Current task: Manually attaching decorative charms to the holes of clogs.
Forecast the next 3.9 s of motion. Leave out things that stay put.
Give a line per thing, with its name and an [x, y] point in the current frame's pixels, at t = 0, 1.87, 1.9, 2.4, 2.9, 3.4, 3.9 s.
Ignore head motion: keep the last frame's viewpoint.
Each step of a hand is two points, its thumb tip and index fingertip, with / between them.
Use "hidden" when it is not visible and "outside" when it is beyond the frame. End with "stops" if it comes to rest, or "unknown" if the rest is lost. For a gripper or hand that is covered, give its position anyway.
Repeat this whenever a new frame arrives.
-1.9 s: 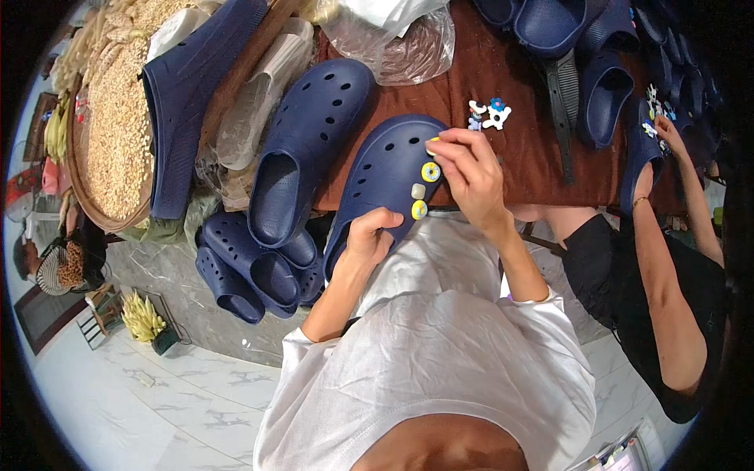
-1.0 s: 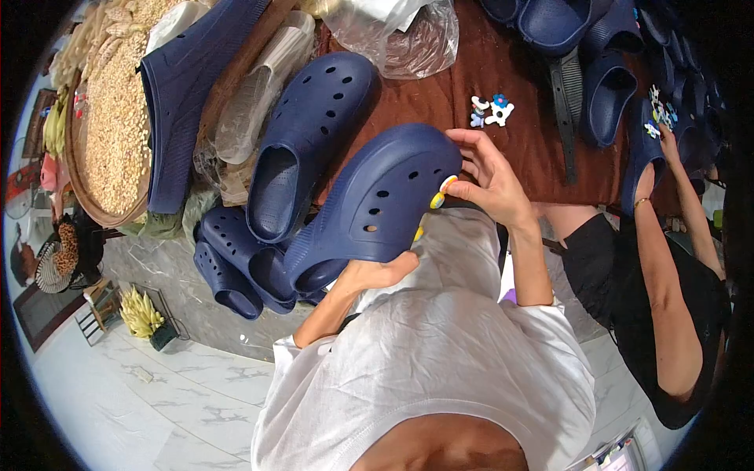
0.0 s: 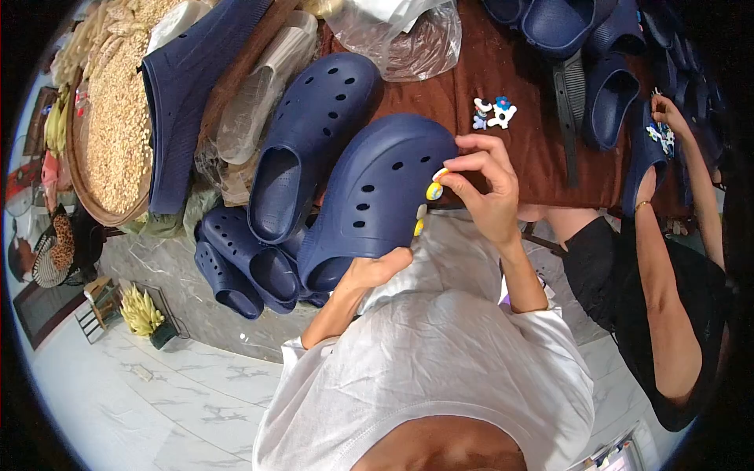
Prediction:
beach ball charm: [441, 174] [419, 163] [420, 161] [415, 156] [423, 155] [430, 157] [432, 163]
small red charm: hidden [506, 159] [506, 159] [506, 159] [440, 168] [443, 171] [445, 179]
left hand: [403, 254]/[412, 222] [399, 245]/[396, 239] [398, 244]/[395, 237] [387, 233]/[379, 238] [392, 233]/[395, 214] [402, 235]/[404, 219] [405, 239]/[408, 223]
right hand: [445, 177]/[451, 158] [424, 167]/[429, 127] [424, 166]/[430, 127] [499, 159]/[505, 147] [452, 171]/[452, 164] [447, 175]/[449, 165] [447, 176]/[452, 136]

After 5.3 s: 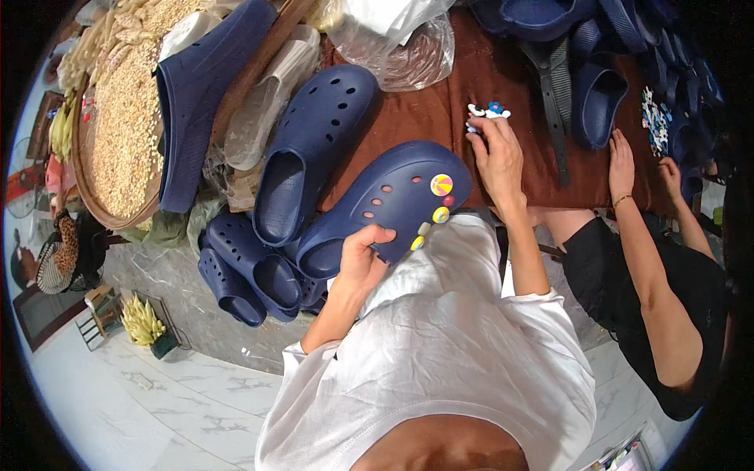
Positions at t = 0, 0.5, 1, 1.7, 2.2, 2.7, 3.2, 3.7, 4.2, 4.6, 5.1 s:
navy clog with yellow ring charms: [386, 206] [379, 207] [372, 214] [393, 214] [395, 199] [396, 202] [382, 217] [387, 213] [398, 206] [406, 199] [414, 159]
beach ball charm: [442, 185] hidden hidden [442, 189] [449, 185] [464, 189] [468, 196] [471, 202] [475, 208] [473, 194] [425, 132]
small red charm: [448, 200] hidden hidden [450, 205] [454, 201] [465, 207] [467, 213] [470, 218] [472, 224] [476, 212] [448, 150]
small lavender bunny charm: [471, 127] [428, 174] [428, 188] [418, 184] [423, 179] [439, 182] [444, 187] [449, 192] [455, 198] [450, 186] [396, 136]
white puppy charm: [495, 114] [495, 114] [495, 114] [490, 117] [488, 119] [456, 168] [413, 213] [409, 219] [417, 205] [415, 196] [372, 164]
left hand: [385, 233]/[391, 209] [410, 231]/[410, 208] [407, 247]/[405, 212] [389, 227]/[394, 201] [394, 215]/[395, 199] [414, 217]/[406, 190] [403, 210]/[422, 202] [418, 210]/[418, 199] [420, 206]/[417, 192] [402, 193]/[410, 187] [360, 163]/[393, 149]
right hand: [472, 137]/[476, 121] [435, 180]/[437, 168] [436, 189]/[440, 154] [476, 130]/[474, 121] [492, 132]/[494, 114] [474, 160]/[462, 151] [414, 199]/[410, 194] [417, 203]/[416, 198] [481, 187]/[477, 181] [494, 188]/[490, 182] [460, 218]/[464, 199]

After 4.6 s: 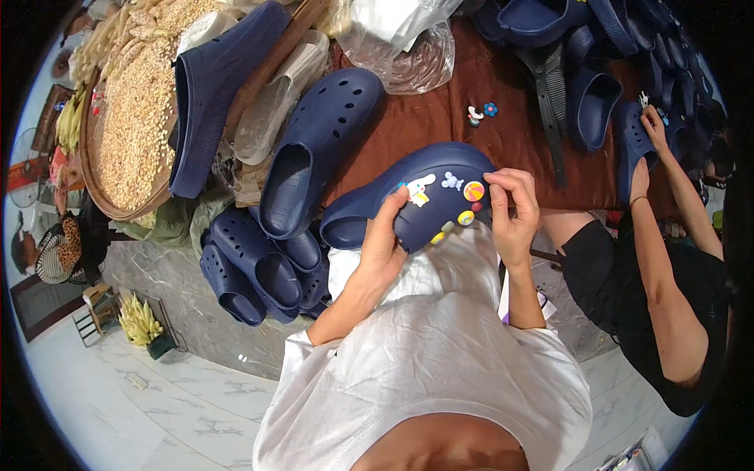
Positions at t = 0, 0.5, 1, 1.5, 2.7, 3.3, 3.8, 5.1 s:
navy clog with yellow ring charms: [409, 194] [417, 155] [410, 88] outside hidden hidden hidden hidden
navy clog with flower and heart charms: [316, 145] [316, 145] [316, 145] [316, 145] [324, 157] [405, 164] hidden [391, 182]
beach ball charm: [474, 191] [428, 129] [390, 42] hidden hidden hidden hidden hidden
small red charm: [476, 206] [447, 146] [417, 44] hidden hidden hidden hidden hidden
small lavender bunny charm: [451, 181] [400, 132] [372, 60] hidden hidden hidden hidden hidden
white puppy charm: [418, 188] [378, 154] [366, 96] outside hidden hidden hidden hidden
blue flower charm: [490, 110] [490, 110] [490, 110] [490, 110] [490, 110] [490, 112] [491, 112] [449, 154]
left hand: [405, 188]/[413, 185] [366, 156]/[398, 146] [352, 120]/[399, 104] [311, 178]/[307, 160] [339, 176]/[332, 167] [405, 199]/[412, 183] unknown
right hand: [493, 184]/[489, 178] [460, 214]/[465, 195] [424, 203]/[440, 176] outside/[516, 4] [399, 126]/[393, 97] [497, 123]/[494, 106] [495, 119]/[492, 108] [447, 158]/[454, 119]

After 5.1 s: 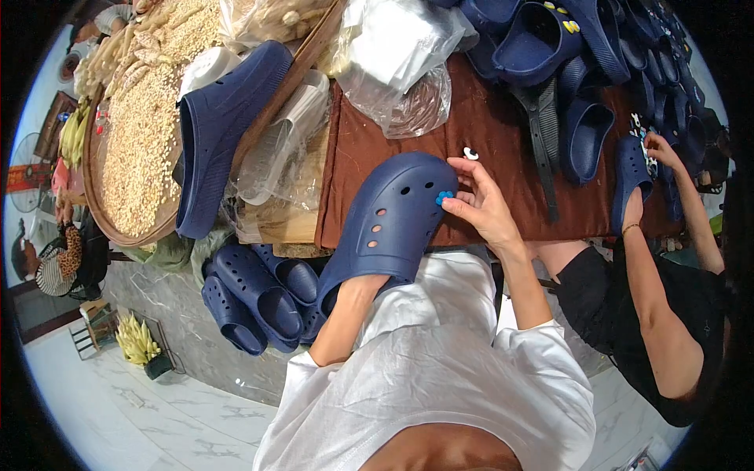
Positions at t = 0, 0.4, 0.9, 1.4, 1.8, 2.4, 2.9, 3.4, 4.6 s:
navy clog with flower and heart charms: [389, 226] [390, 232] hidden hidden hidden hidden [383, 244] [377, 236] hidden
red and white heart charm: [470, 154] [470, 154] [470, 154] [468, 153] [451, 167] [433, 195] [437, 209] [427, 201] hidden
small pink and teal charm: [469, 162] [469, 162] [469, 162] [469, 162] [469, 162] [469, 162] [469, 162] [469, 162] [453, 177]
right hand: [442, 202]/[449, 162] [440, 214]/[445, 167] [444, 201]/[447, 175] [474, 155]/[476, 147] [452, 176]/[459, 165] [434, 202]/[435, 181] [433, 216]/[429, 176] [423, 211]/[425, 176] [456, 180]/[451, 175]

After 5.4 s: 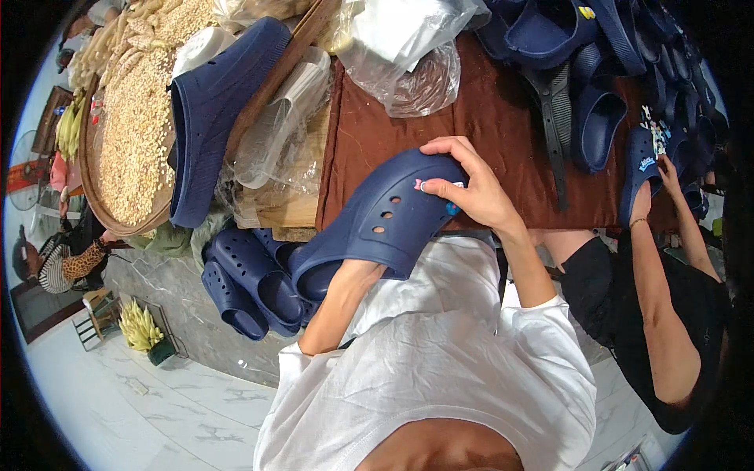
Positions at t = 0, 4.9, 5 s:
small pink and teal charm: [421, 185] hidden [397, 169]
right hand: [425, 187]/[426, 153] [428, 170]/[431, 160] [432, 172]/[435, 159]

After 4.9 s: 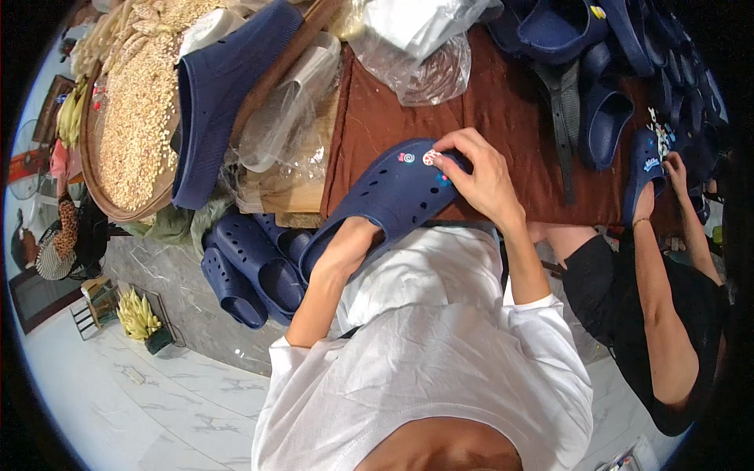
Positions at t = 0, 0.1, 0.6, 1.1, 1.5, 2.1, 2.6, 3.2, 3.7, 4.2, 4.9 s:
navy clog with flower and heart charms: hidden [386, 202] [382, 176] [353, 146] [350, 137] [358, 120] [354, 129] stops
plain navy clog: [224, 92] [224, 92] [224, 92] [224, 92] [224, 92] [224, 92] [224, 92] [261, 76] [426, 151] stops
blue flower charm: hidden [447, 180] [428, 141] [388, 90] [380, 80] [388, 67] stops
red and white heart charm: [431, 158] [433, 157] [411, 121] [368, 80] [361, 70] [370, 57] stops
small pink and teal charm: hidden [407, 157] [382, 129] [342, 94] [338, 83] [347, 70] stops
clear plastic bag: [422, 71] [422, 71] [422, 71] [417, 74] [415, 57] [431, 46] stops
right hand: [438, 159]/[441, 150] [442, 162]/[445, 149] [479, 154]/[474, 132] [439, 68]/[447, 52] [419, 70]/[426, 50] [435, 82]/[438, 56] [440, 165]/[440, 138] [435, 177]/[433, 153] [478, 197]/[478, 184] [480, 185]/[482, 166] [494, 38]/[500, 45]

